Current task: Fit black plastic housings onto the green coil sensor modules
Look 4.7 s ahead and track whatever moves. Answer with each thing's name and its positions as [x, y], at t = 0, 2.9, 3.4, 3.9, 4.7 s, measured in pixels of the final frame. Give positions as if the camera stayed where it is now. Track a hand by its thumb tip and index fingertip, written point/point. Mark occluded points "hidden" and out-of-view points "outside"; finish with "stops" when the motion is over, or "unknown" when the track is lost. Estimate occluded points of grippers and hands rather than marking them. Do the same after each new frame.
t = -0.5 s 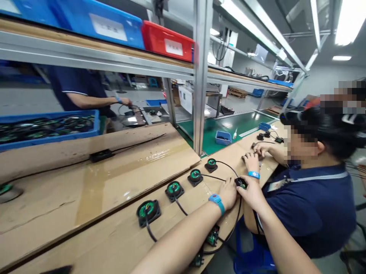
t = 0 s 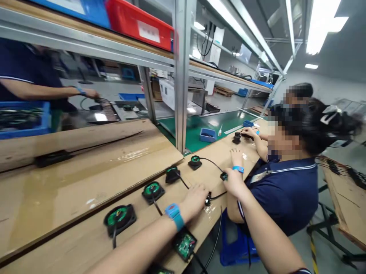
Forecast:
cabled sensor module in black housing: [195, 161] [178, 171] hidden hidden hidden
right hand: [228, 181]/[222, 173] [148, 241]/[150, 235] outside outside unknown

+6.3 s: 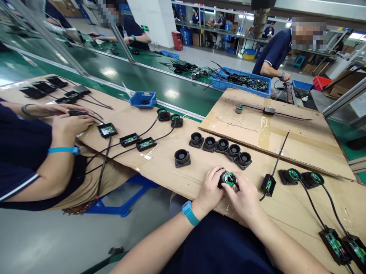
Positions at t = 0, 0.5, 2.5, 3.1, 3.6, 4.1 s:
green coil sensor module with cable: [229, 180] [226, 180] outside hidden hidden hidden
green coil sensor module with cable: [239, 109] [239, 109] [239, 109] [239, 109] [241, 114] [266, 169]
black plastic housing: [224, 180] [224, 182] outside hidden hidden hidden
black plastic housing: [182, 158] [182, 158] [182, 158] [190, 158] [190, 158] [204, 163]
left hand: [221, 181]/[225, 171] [224, 184]/[226, 171] [205, 172]/[198, 162] [198, 159]/[186, 150] [196, 161]/[189, 151] [210, 167]/[201, 159]
right hand: [225, 183]/[228, 172] [222, 186]/[226, 173] outside [267, 123]/[267, 118] [241, 116]/[242, 113] [265, 176]/[264, 162]

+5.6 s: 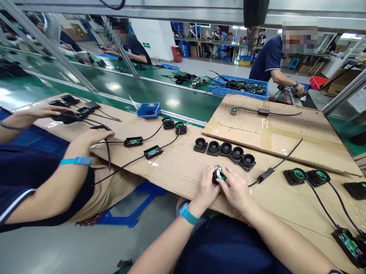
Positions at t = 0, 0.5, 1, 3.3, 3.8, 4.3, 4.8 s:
green coil sensor module with cable: [220, 174] [221, 176] [222, 177] outside [340, 180] stops
green coil sensor module with cable: [234, 111] [234, 111] [234, 111] [234, 111] [234, 111] [234, 109] [244, 119]
black plastic housing: [217, 177] [219, 177] [221, 179] [363, 186] [337, 182] stops
right hand: [220, 179]/[220, 169] [222, 181]/[220, 171] [223, 184]/[222, 173] [350, 189]/[350, 188] unknown

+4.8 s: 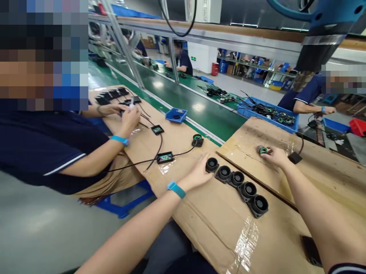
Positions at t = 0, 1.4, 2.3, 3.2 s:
green coil sensor module with cable: [264, 151] hidden [216, 207] [218, 207]
black plastic housing: [212, 164] [212, 194] [214, 203] [220, 204]
left hand: [211, 172]/[211, 153] [214, 203]/[213, 187] [215, 210]/[218, 200] [176, 216]/[180, 200]

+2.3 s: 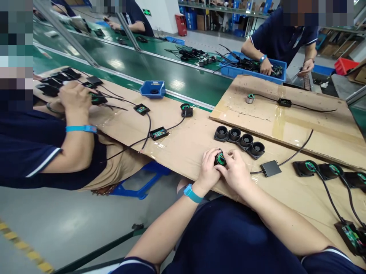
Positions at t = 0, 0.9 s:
left hand: [220, 161]/[221, 152] [188, 171]/[187, 160]
right hand: [217, 165]/[221, 153] [221, 158]/[222, 152]

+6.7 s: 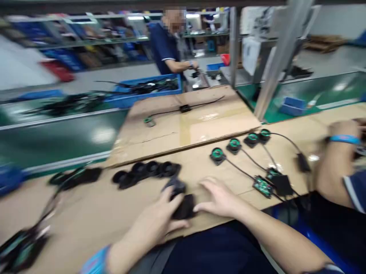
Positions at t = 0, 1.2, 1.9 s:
black plastic housing: hidden [100, 227] [112, 210]
black plastic housing: hidden [181, 193] [173, 194]
right hand: [187, 215]/[191, 188] [179, 199]/[186, 201] [139, 208]/[145, 209]

